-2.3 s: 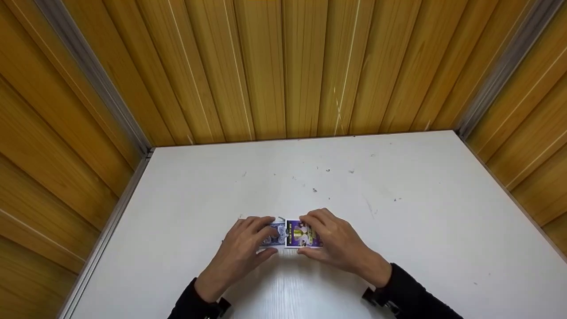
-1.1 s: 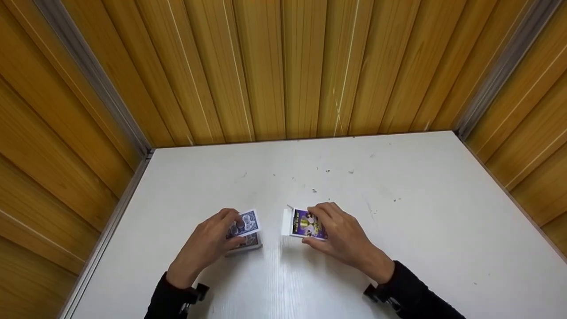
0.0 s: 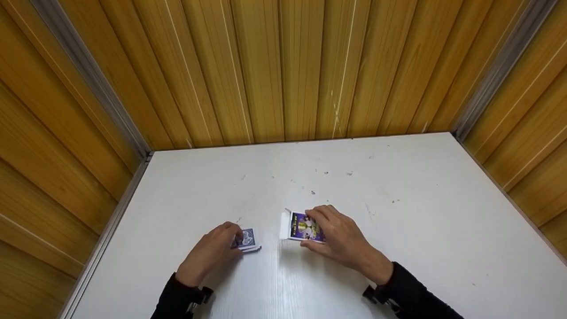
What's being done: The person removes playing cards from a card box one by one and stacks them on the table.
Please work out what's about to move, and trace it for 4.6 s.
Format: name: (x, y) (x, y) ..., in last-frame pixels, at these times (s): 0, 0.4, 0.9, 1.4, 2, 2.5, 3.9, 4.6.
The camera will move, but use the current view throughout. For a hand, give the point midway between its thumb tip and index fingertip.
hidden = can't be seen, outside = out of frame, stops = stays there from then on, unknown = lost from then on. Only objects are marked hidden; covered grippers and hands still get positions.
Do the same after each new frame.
purple card box: (307, 227) (307, 227) (306, 227) (306, 228) (303, 233) (298, 239) (301, 232) (304, 228)
left hand: (244, 250) (247, 252) (246, 250) (248, 251) (270, 236) (281, 243) (274, 238) (272, 242)
right hand: (308, 231) (308, 232) (308, 232) (308, 233) (305, 238) (300, 243) (302, 238) (305, 232)

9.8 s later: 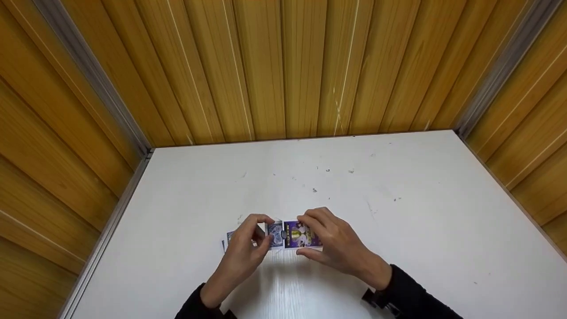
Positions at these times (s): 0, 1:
left hand: (277, 234) (273, 245)

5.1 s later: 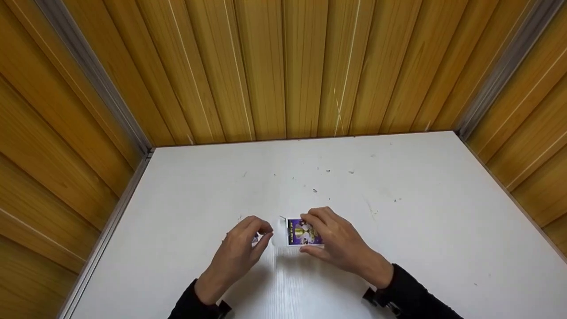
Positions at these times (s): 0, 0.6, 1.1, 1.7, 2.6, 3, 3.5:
blue-backed playing card: hidden hidden hidden (277, 238) (273, 237) (274, 236) (261, 222)
left hand: (276, 237) (284, 244) (283, 246) (280, 243) (286, 248) (285, 249) (260, 237)

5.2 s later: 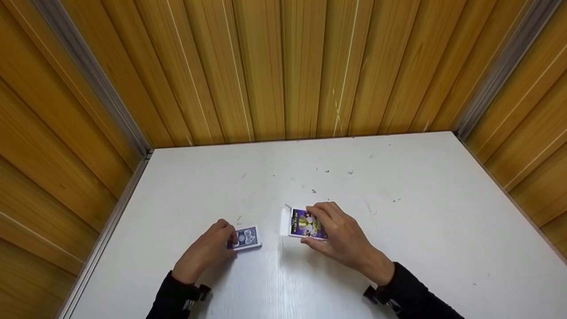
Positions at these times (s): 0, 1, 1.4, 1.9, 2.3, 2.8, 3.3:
purple card box: (307, 223) (307, 225) (302, 232) (296, 241) (296, 241) (300, 234) (302, 232)
left hand: (239, 253) (254, 229) (280, 240) (282, 243) (280, 243) (274, 231) (278, 242)
right hand: (309, 229) (309, 230) (304, 237) (299, 245) (299, 246) (301, 239) (302, 237)

